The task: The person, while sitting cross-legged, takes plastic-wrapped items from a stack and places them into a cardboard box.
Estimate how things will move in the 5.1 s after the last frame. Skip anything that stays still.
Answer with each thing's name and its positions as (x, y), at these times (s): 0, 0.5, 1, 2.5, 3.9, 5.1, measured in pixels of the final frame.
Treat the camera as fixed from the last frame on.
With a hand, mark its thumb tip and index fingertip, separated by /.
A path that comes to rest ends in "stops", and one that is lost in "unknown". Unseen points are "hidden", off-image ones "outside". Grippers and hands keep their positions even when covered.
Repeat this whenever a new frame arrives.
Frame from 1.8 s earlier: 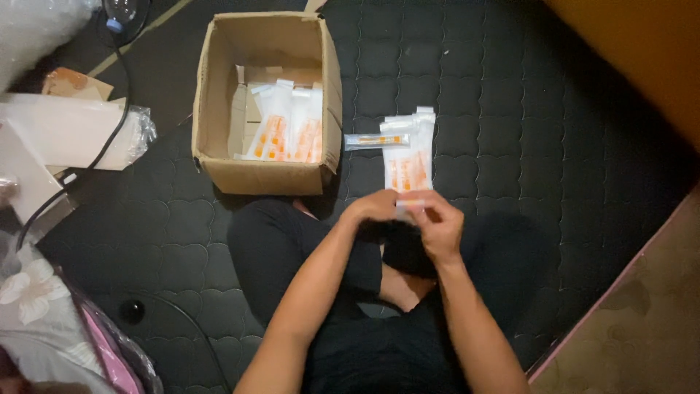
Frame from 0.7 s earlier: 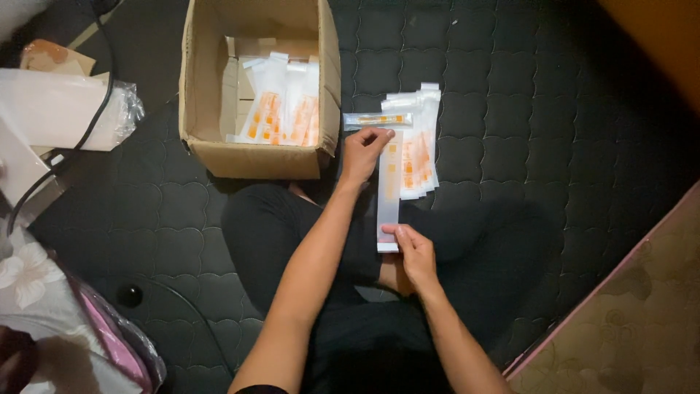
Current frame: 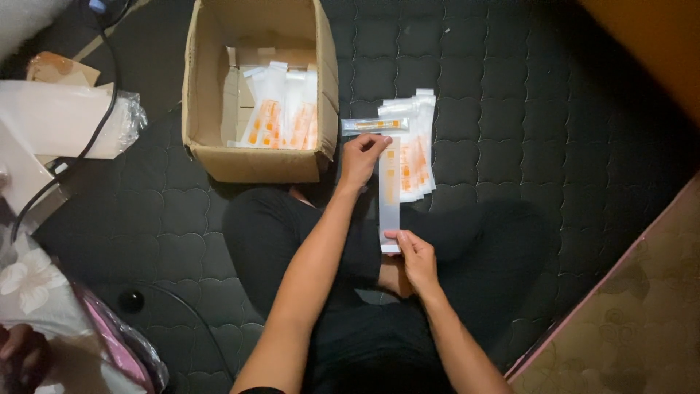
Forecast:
translucent plastic sleeve with orange print: (389, 195) (420, 202) (398, 193) (401, 180) (398, 190) (387, 192)
left hand: (390, 139)/(389, 139) (360, 180)/(358, 177) (369, 189)/(369, 186) (346, 180)/(347, 179) (403, 168)/(402, 174) (391, 133)/(392, 136)
right hand: (397, 232)/(384, 231) (454, 222)/(482, 205) (373, 186)/(373, 191) (447, 175)/(448, 178) (406, 181)/(390, 186) (397, 238)/(381, 242)

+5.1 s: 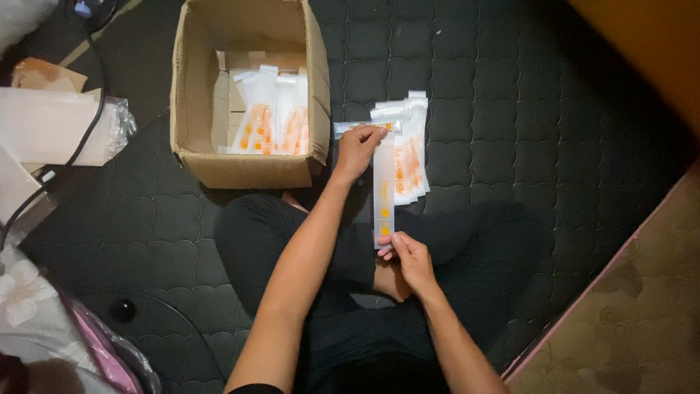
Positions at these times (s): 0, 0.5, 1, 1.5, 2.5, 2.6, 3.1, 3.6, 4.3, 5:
translucent plastic sleeve with orange print: (384, 189) (404, 181) (414, 199) (403, 190) (396, 185) (396, 185) (397, 185) (398, 203) (393, 184) (394, 180)
left hand: (386, 130)/(387, 133) (374, 133)/(375, 132) (362, 185)/(366, 185) (366, 186)/(365, 189) (350, 181)/(349, 182) (350, 180)/(349, 181) (352, 180)/(350, 182) (389, 200)/(383, 202) (394, 130)/(399, 139) (387, 124)/(391, 132)
right hand: (394, 235)/(378, 239) (422, 225)/(432, 233) (426, 196)/(424, 191) (389, 184)/(387, 185) (445, 180)/(442, 178) (444, 178)/(441, 177) (446, 179)/(444, 179) (380, 210)/(377, 199) (387, 195)/(381, 194) (400, 225)/(394, 220)

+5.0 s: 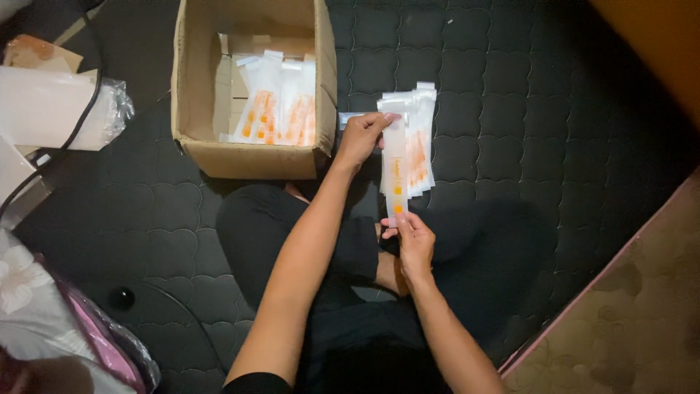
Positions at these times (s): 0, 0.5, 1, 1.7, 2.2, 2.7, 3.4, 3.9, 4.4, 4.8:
translucent plastic sleeve with orange print: (396, 171) (406, 150) (420, 151) (414, 154) (398, 156) (398, 156) (398, 156) hidden hidden hidden
translucent plastic sleeve with orange print: hidden hidden hidden hidden hidden hidden (251, 62) (379, 178) (398, 185) (387, 182)
slim orange item in clear wrapper: (371, 119) (371, 119) (379, 127) (391, 124) (377, 130) stops
left hand: (391, 112)/(394, 121) (406, 104)/(401, 102) (365, 127)/(367, 130) (384, 128)/(385, 126) (382, 59)/(379, 43) (268, 72)/(247, 54) (214, 37)/(215, 36) (373, 177)/(364, 185) (356, 182)/(353, 180) (342, 177)/(342, 175)
right hand: (400, 216)/(395, 211) (409, 197)/(414, 183) (424, 178)/(431, 172) (403, 183)/(416, 177) (416, 181)/(437, 165) (412, 176)/(419, 165) (412, 181)/(413, 175) (371, 195)/(366, 179) (416, 182)/(419, 186) (434, 182)/(436, 188)

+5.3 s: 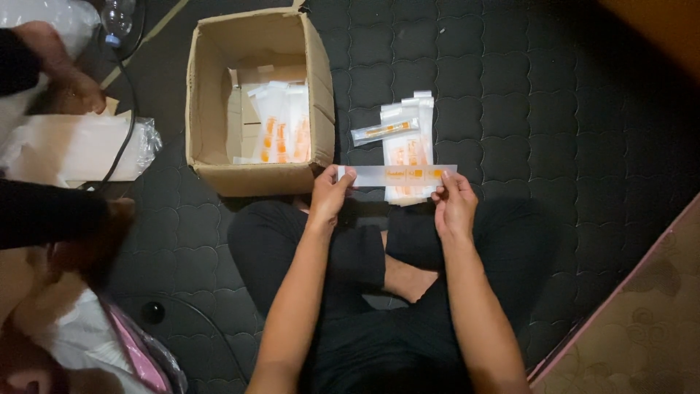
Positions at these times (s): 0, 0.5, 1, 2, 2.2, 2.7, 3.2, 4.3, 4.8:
translucent plastic sleeve with orange print: (397, 175) (402, 179) (389, 181) (392, 189) (390, 191) (428, 183) (430, 192) (412, 174) (414, 177)
left hand: (352, 173)/(353, 170) (394, 183)/(394, 168) (391, 126)/(391, 126) (390, 132)/(390, 131) (390, 133)/(389, 132) (371, 155)/(373, 152) (377, 184)/(379, 182) (356, 174)/(356, 174) (358, 177)/(358, 177)
right hand: (444, 173)/(446, 175) (412, 170)/(414, 168) (383, 189)/(387, 193) (387, 222)/(388, 221) (385, 224)/(386, 222) (460, 202)/(467, 201) (391, 184)/(394, 187) (450, 169)/(451, 170) (452, 171)/(454, 172)

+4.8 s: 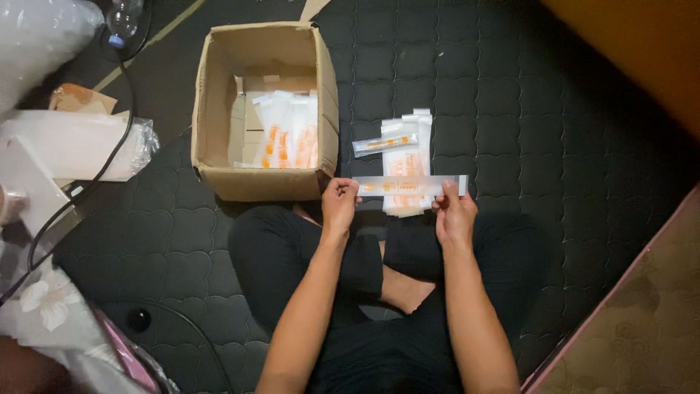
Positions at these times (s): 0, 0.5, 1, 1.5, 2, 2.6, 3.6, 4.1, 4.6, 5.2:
translucent plastic sleeve with orange print: (409, 186) (435, 198) (401, 206) (389, 191) (389, 189) (387, 187) (400, 183) (379, 179) (388, 189) (390, 190)
left hand: (355, 184)/(355, 184) (391, 236)/(392, 219) (407, 171)/(396, 184) (392, 144)/(387, 145) (391, 145)/(387, 146) (391, 144)/(388, 144) (394, 139)/(403, 152) (382, 129)/(383, 142) (395, 136)/(387, 150) (398, 136)/(389, 154)
right hand: (445, 182)/(446, 183) (449, 169)/(449, 168) (398, 191)/(397, 191) (388, 243)/(384, 245) (390, 242)/(385, 240) (388, 238)/(385, 241) (414, 162)/(400, 163) (388, 185)/(376, 187) (398, 228)/(385, 229) (398, 230)/(385, 231)

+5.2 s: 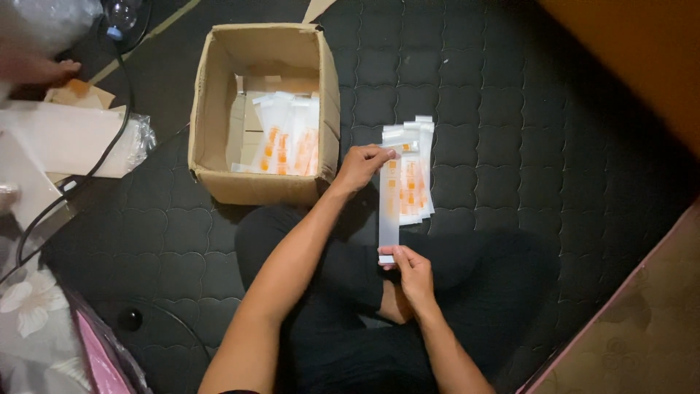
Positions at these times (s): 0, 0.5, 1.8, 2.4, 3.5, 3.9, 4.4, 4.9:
translucent plastic sleeve with orange print: (389, 207) (395, 204) (415, 199) (411, 198) (398, 208) (388, 199) stops
left hand: (400, 153)/(389, 170) (387, 148)/(387, 157) (359, 196)/(359, 195) (356, 195)/(356, 193) (402, 164)/(398, 163) (400, 151)/(394, 150) stops
right hand: (396, 248)/(383, 248) (401, 245)/(398, 246) (450, 195)/(442, 196) (445, 192)/(437, 195) (396, 211)/(397, 211) (387, 249)/(385, 250) stops

